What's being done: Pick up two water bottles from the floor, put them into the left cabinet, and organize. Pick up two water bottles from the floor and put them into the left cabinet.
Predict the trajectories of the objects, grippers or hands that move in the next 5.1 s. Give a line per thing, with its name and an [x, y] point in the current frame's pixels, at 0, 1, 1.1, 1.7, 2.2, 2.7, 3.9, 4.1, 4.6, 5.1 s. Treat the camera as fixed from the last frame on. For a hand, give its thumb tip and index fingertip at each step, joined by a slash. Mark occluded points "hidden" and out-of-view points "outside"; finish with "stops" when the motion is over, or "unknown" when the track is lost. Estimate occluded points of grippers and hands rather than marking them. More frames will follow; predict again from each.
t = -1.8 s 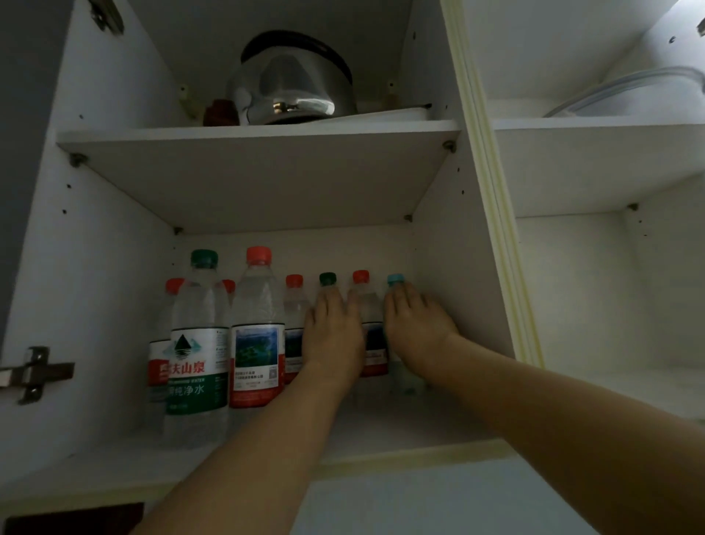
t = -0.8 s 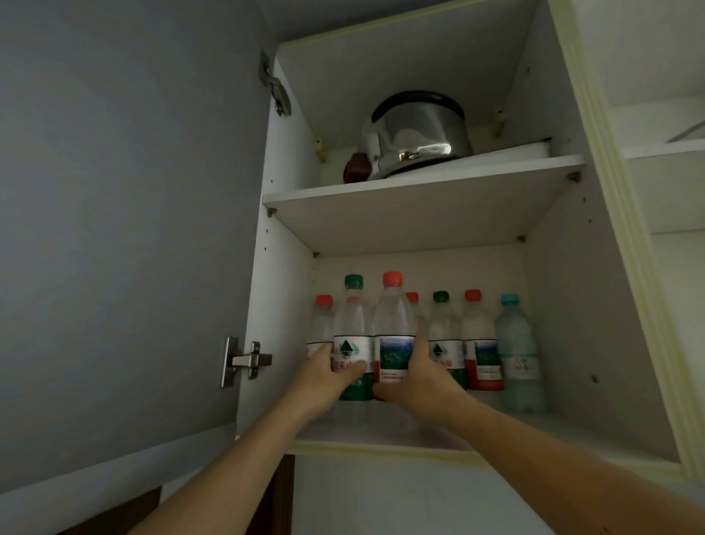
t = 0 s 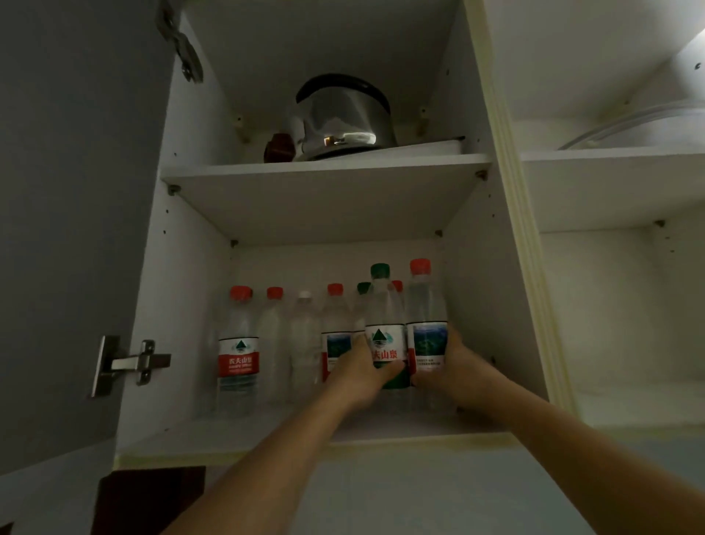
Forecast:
green-capped water bottle with green label: [383, 333] [367, 336] [367, 336] [367, 336] [367, 336] [254, 342] [256, 350] [256, 350] hidden hidden
red-capped water bottle with landscape label: [426, 331] [411, 332] [401, 332] [333, 337] [311, 337] [299, 337] [296, 345] [296, 345] hidden hidden
red-capped water bottle with red and white label: [238, 351] [224, 344] [224, 345] [217, 351] [212, 342] [212, 342] [212, 342] [212, 342] hidden hidden
left hand: [401, 360]/[381, 336] [257, 357]/[220, 322] [252, 364]/[218, 322] [237, 383]/[211, 314] [261, 369]/[243, 332] [264, 384]/[249, 363] [245, 347]/[242, 356] [272, 387]/[278, 401] unknown
right hand: [409, 379]/[428, 329] [392, 390]/[421, 331] [383, 393]/[406, 338] [313, 389]/[353, 342] [283, 390]/[325, 343] [274, 393]/[316, 339] [294, 375]/[306, 345] [346, 446]/[353, 415] unknown

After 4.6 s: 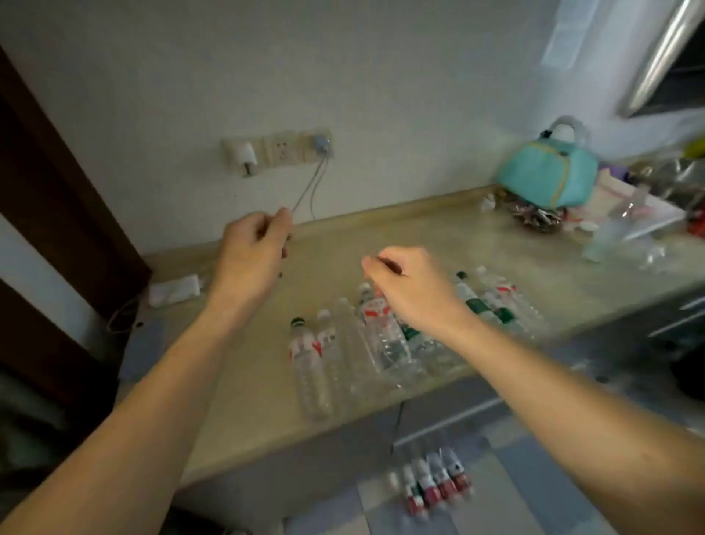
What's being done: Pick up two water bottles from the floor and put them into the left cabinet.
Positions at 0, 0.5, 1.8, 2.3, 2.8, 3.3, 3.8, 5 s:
red-capped water bottle with landscape label: [413, 493] [413, 493] [412, 514] outside [395, 520] [398, 520] [397, 524] hidden
red-capped water bottle with red and white label: [427, 484] [427, 484] [428, 504] [424, 523] [417, 505] [415, 506] [424, 505] hidden
left hand: [284, 209]/[287, 243] [454, 432]/[458, 455] [427, 526]/[410, 515] [414, 521]/[398, 515] [405, 518]/[388, 511] [410, 523]/[396, 507] [413, 532]/[395, 517] unknown
right hand: [366, 256]/[382, 289] [496, 435]/[498, 454] [434, 532]/[426, 514] [412, 518]/[415, 505] [410, 518]/[412, 494] [411, 524]/[406, 499] [416, 524]/[415, 496] outside

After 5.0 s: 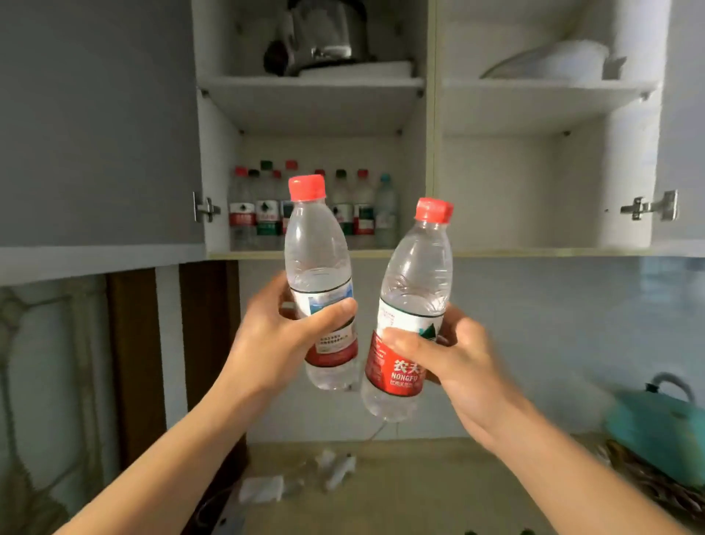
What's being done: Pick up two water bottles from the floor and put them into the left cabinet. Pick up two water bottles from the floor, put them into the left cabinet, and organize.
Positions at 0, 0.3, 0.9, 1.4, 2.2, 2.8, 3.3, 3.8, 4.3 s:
red-capped water bottle with landscape label: [322, 285] [316, 198] [322, 201] stops
red-capped water bottle with red and white label: [409, 309] [384, 199] [358, 203] [353, 204] stops
left hand: [353, 309]/[333, 277] [342, 210]/[324, 186] [335, 199]/[322, 196] [333, 206]/[322, 205] [335, 284]/[345, 308] outside outside outside outside
right hand: [388, 341]/[394, 306] [362, 209]/[373, 199] [344, 206]/[355, 198] [340, 210]/[351, 201] [395, 333]/[389, 337] outside outside outside outside

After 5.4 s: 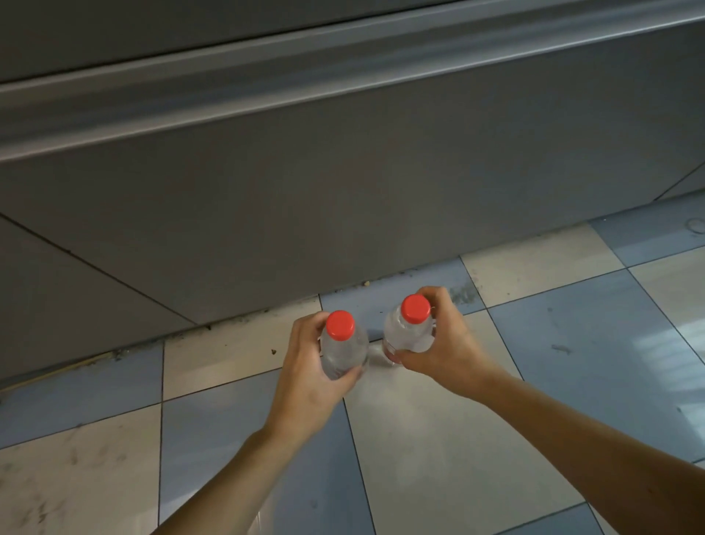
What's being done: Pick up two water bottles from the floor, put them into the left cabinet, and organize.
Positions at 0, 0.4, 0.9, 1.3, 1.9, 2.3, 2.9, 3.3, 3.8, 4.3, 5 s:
red-capped water bottle with barcode label: [343, 346] [343, 347] [317, 344] hidden hidden hidden hidden hidden hidden hidden hidden
left hand: [367, 365]/[340, 316] [368, 376]/[336, 325] [357, 382]/[329, 341] unknown
right hand: [391, 352]/[410, 301] [391, 363]/[407, 317] [382, 385]/[397, 342] unknown

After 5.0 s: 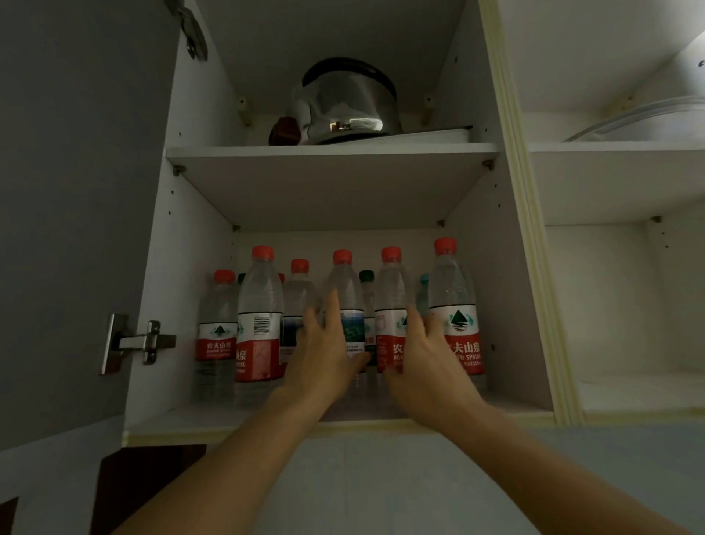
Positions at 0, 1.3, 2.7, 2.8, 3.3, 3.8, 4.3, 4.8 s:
red-capped water bottle with red and white label: [393, 320] [372, 322] [371, 312] stops
red-capped water bottle with barcode label: [260, 327] [260, 327] [260, 324] [262, 324] [389, 322] [406, 322] stops
left hand: [374, 352]/[332, 279] [347, 362]/[329, 298] [285, 334]/[233, 296] [288, 342]/[253, 309] [411, 342]/[387, 313] [428, 341]/[405, 322] [419, 383]/[417, 281] [421, 377]/[415, 289]
right hand: [382, 362]/[401, 308] [356, 360]/[398, 321] [433, 345]/[450, 298] [434, 350]/[462, 297] [448, 363]/[475, 297] [438, 367]/[461, 300] [460, 379]/[438, 296] [451, 370]/[435, 298]

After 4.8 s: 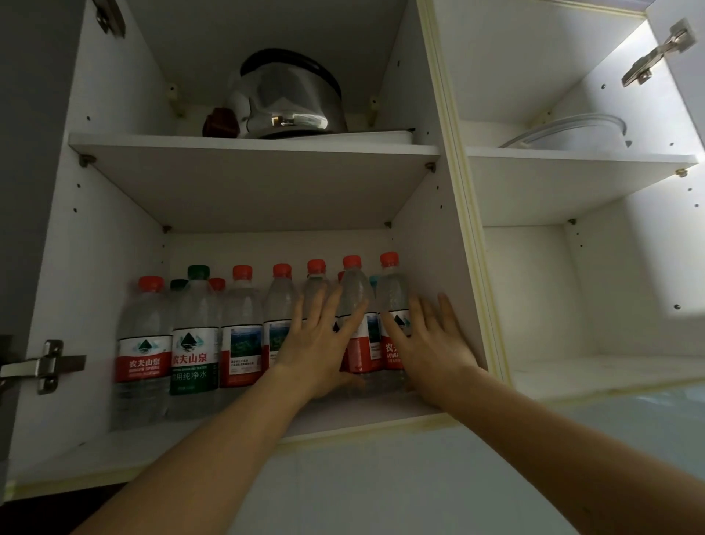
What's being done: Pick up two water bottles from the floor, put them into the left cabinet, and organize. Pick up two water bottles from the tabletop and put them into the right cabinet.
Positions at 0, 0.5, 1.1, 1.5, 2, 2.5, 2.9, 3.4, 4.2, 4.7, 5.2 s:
left hand: [371, 381]/[363, 292] [350, 381]/[355, 296] [346, 388]/[339, 303] [374, 348]/[357, 338] outside outside outside outside outside outside outside
right hand: [401, 371]/[384, 299] [411, 370]/[389, 303] [405, 369]/[387, 306] [403, 366]/[399, 350] outside outside outside outside outside outside outside

